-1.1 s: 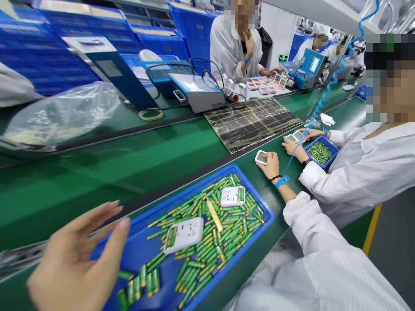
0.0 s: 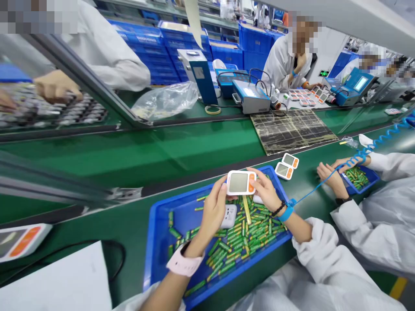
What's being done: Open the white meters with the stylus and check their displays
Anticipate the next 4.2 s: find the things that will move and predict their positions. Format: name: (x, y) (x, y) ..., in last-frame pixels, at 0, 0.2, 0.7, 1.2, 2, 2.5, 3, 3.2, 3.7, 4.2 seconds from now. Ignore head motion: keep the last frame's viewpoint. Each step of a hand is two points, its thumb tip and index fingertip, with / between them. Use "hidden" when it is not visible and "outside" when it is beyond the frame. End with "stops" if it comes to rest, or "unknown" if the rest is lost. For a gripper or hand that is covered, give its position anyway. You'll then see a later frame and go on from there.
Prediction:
white meter with orange buttons: (241, 182) (240, 183) (243, 182) (224, 191) (224, 195) (224, 196) (218, 196) (220, 198) (215, 189) (204, 155)
yellow stylus: (246, 209) (246, 209) (246, 209) (246, 209) (256, 192) (261, 188) (265, 185) (261, 187) (275, 178) (266, 196)
left hand: (227, 184)/(231, 176) (229, 183)/(231, 177) (232, 185)/(232, 176) (224, 183)/(227, 183) (222, 179)/(229, 180) (224, 180)/(230, 181) (220, 184)/(223, 181) (220, 185)/(226, 182) (226, 181)/(224, 177) (212, 155)/(204, 151)
right hand: (249, 181)/(246, 169) (249, 181)/(246, 170) (251, 181)/(248, 170) (245, 191)/(234, 186) (246, 196)/(248, 198) unknown

